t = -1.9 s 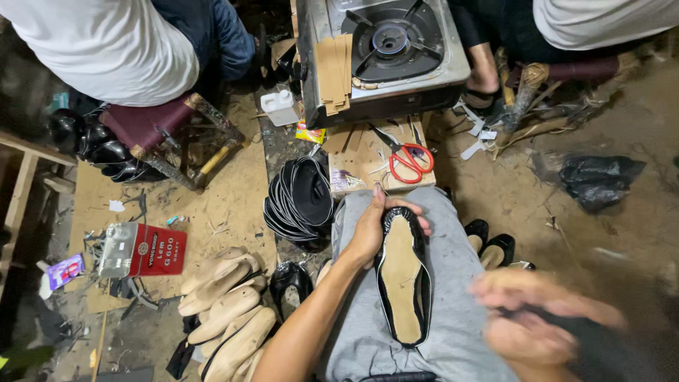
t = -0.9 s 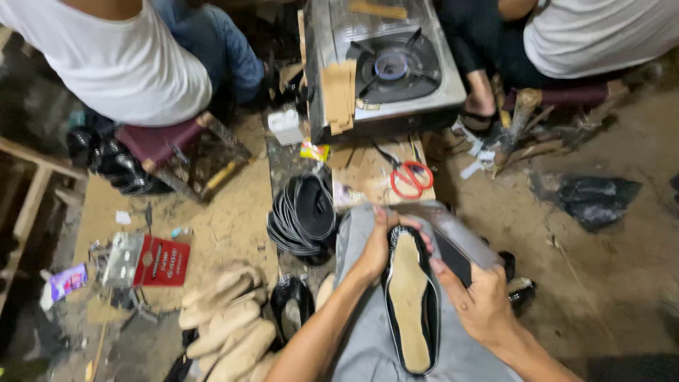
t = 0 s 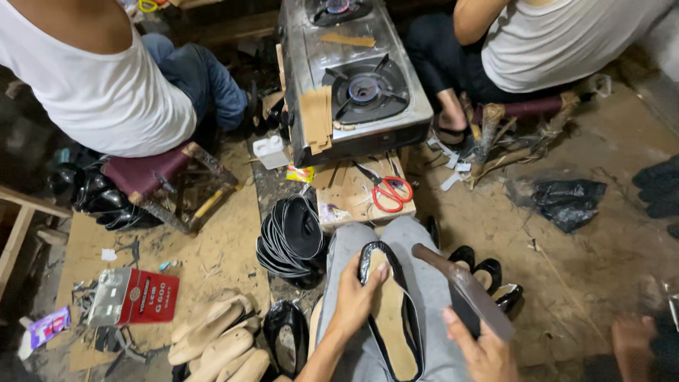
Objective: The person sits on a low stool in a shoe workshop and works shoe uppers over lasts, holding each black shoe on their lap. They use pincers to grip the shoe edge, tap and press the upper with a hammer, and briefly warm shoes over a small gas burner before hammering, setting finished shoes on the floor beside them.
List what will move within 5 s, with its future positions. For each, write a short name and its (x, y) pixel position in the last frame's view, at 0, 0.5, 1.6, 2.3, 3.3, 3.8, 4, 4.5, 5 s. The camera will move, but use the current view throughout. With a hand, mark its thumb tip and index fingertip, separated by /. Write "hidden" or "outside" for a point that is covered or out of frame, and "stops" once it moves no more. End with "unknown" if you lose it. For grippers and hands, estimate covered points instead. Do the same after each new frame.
black shoe on a wooden last: (390, 310) (371, 248) (364, 249) (354, 247) (426, 284) (410, 290) (412, 290) (419, 270) (397, 272)
cobbler's hammer with black handle: (465, 299) (490, 217) (421, 224) (441, 203) hidden hidden hidden hidden hidden
left hand: (387, 262)/(383, 250) (383, 253)/(376, 217) (372, 246)/(358, 216) (356, 240)/(346, 213) (371, 223)/(395, 189) (365, 209)/(409, 209) (360, 218)/(399, 214) (398, 286)/(406, 270) (374, 287)/(392, 285)
right hand: (449, 309)/(455, 289) (483, 247)/(477, 233) (419, 252)/(418, 224) (434, 231)/(425, 242) (439, 338)/(449, 308) (424, 345)/(443, 312) (423, 347)/(443, 311) (418, 338)/(449, 291) (426, 342)/(424, 326)

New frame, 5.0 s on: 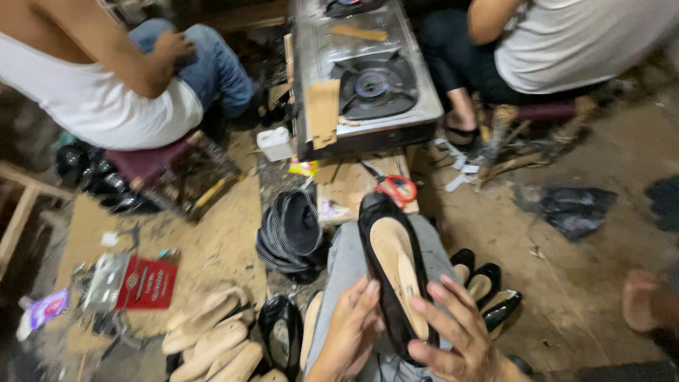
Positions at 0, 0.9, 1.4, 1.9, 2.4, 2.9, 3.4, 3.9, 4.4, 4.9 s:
black shoe on a wooden last: (396, 274) (394, 266) (385, 214) (394, 219) (382, 208) (377, 201) (401, 304) (393, 313) (395, 321) (397, 323)
metal pincers with dark handles: hidden hidden (432, 297) (457, 268) (414, 261) (396, 232) outside stops
left hand: (370, 288)/(389, 287) (401, 257)/(386, 204) (401, 236)/(392, 185) (406, 242)/(404, 193) (388, 226)/(389, 182) (382, 213)/(376, 167) (395, 268)/(385, 231) (395, 292)/(385, 252) (412, 330)/(385, 257) (405, 317)/(385, 262)
right hand: (421, 348)/(420, 333) outside (418, 307)/(414, 294) (432, 281)/(432, 280) (401, 267)/(393, 263) (388, 252)/(393, 248) (411, 273)/(412, 255) (410, 323)/(415, 296) (408, 301)/(415, 322) (406, 299)/(434, 306)

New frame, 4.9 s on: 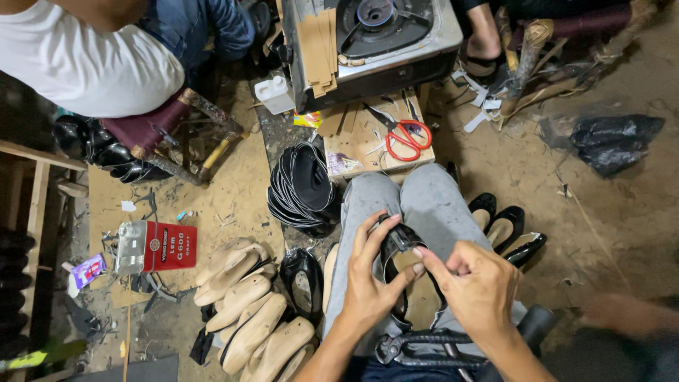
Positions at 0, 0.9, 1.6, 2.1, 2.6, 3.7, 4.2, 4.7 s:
black shoe on a wooden last: (413, 278) (404, 257) (373, 184) (391, 186) (384, 178) (406, 257) (403, 275) (376, 224)
metal pincers with dark handles: (422, 347) (422, 347) (415, 298) (442, 227) (422, 218) (421, 344) stops
left hand: (421, 272)/(399, 218) (416, 271)/(363, 211) (386, 196)/(366, 145) (403, 207)/(399, 158) (389, 197)/(383, 148) (414, 270)/(370, 213) (410, 294)/(356, 243) (378, 253)/(344, 224)
right hand: (421, 253)/(451, 259) (435, 267)/(425, 243) (420, 313)/(418, 300) (432, 254)/(423, 239) (421, 247)/(422, 233) (426, 276)/(425, 232) (424, 300)/(423, 273) (417, 278)/(427, 249)

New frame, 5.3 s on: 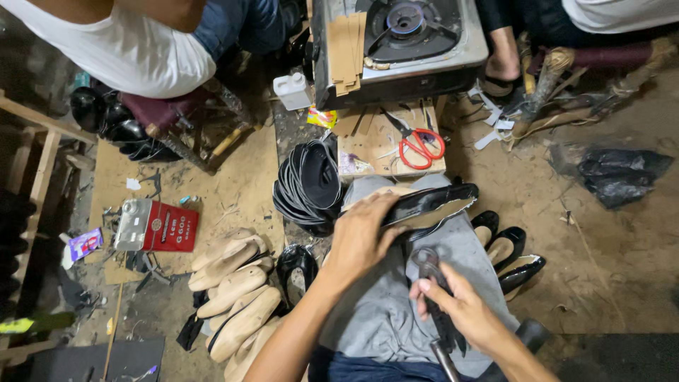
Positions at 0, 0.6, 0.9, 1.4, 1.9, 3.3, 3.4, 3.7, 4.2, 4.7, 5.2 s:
metal pincers with dark handles: (435, 295) (443, 236) (451, 238) (415, 257) (411, 245) (413, 259) (411, 259) (407, 249) (437, 224) (446, 217) (444, 220)
left hand: (396, 229)/(391, 197) (395, 231)/(408, 197) (378, 240)/(392, 210) (381, 246)/(397, 219) (401, 223)/(395, 193) (378, 247)/(391, 215) (377, 247)/(393, 216) (390, 243)/(393, 201) (402, 219)/(400, 186) (412, 209)/(411, 175) (422, 203)/(424, 175)
right hand: (423, 288)/(419, 291) (431, 251)/(440, 254) (433, 246)/(436, 248) (409, 271)/(420, 257) (409, 255)/(419, 246) (406, 273)/(412, 256) (407, 272)/(417, 256) (403, 258)/(416, 252) (457, 253)/(453, 238) (457, 242)/(456, 230) (455, 239)/(457, 227)

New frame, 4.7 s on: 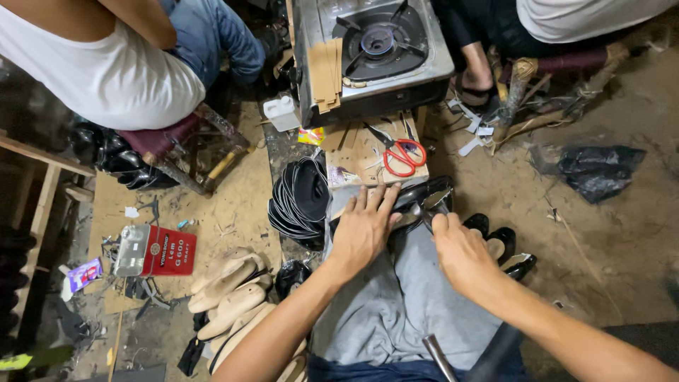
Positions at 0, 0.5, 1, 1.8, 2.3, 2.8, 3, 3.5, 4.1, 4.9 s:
cobbler's hammer with black handle: (492, 355) (492, 355) (492, 355) (489, 273) (487, 229) (462, 237) (421, 225) (408, 223) (416, 240) (424, 215)
metal pincers with dark handles: (430, 218) (428, 221) (431, 220) (412, 341) stops
left hand: (398, 213)/(395, 181) (406, 207)/(407, 181) (411, 206)/(408, 190) (385, 242)/(386, 195) (388, 227)/(395, 194) (390, 228)/(393, 194) (380, 225)/(369, 198) (365, 221)/(356, 199) stops
right hand: (444, 242)/(442, 231) (442, 240)/(443, 228) (442, 239)/(445, 230) (498, 373)/(495, 366) (463, 233)/(469, 226) (427, 235)/(430, 234) (411, 239)/(418, 228) (399, 240)/(403, 231) (394, 245)/(400, 240) (416, 229)/(421, 225)

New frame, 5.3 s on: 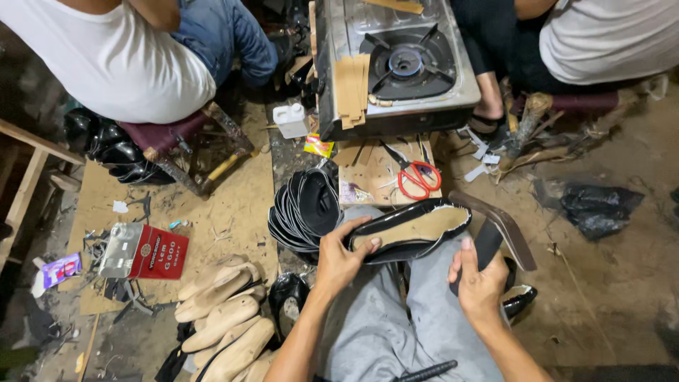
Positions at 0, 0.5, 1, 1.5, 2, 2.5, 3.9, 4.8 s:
black shoe on a wooden last: (407, 230) (408, 250) (438, 231) (419, 235) (420, 234) (420, 233) (417, 225) (414, 235)
cobbler's hammer with black handle: (490, 233) outside outside stops
metal pincers with dark handles: (426, 372) (426, 372) outside (446, 308) (441, 285) (424, 266) (456, 256) (409, 277)
left hand: (376, 241)/(368, 218) (372, 283)/(360, 252) (424, 260)/(446, 204) (398, 247)/(396, 223) (401, 252)/(407, 228) (399, 249)/(404, 226) (410, 233)/(405, 206) (376, 271)/(384, 233)
right hand: (463, 237)/(461, 251) (509, 372)/(518, 370) outside/(402, 365) (432, 313)/(424, 308) (433, 294)/(424, 274) (416, 277)/(424, 270) (438, 257)/(447, 245) (395, 289)/(402, 290)

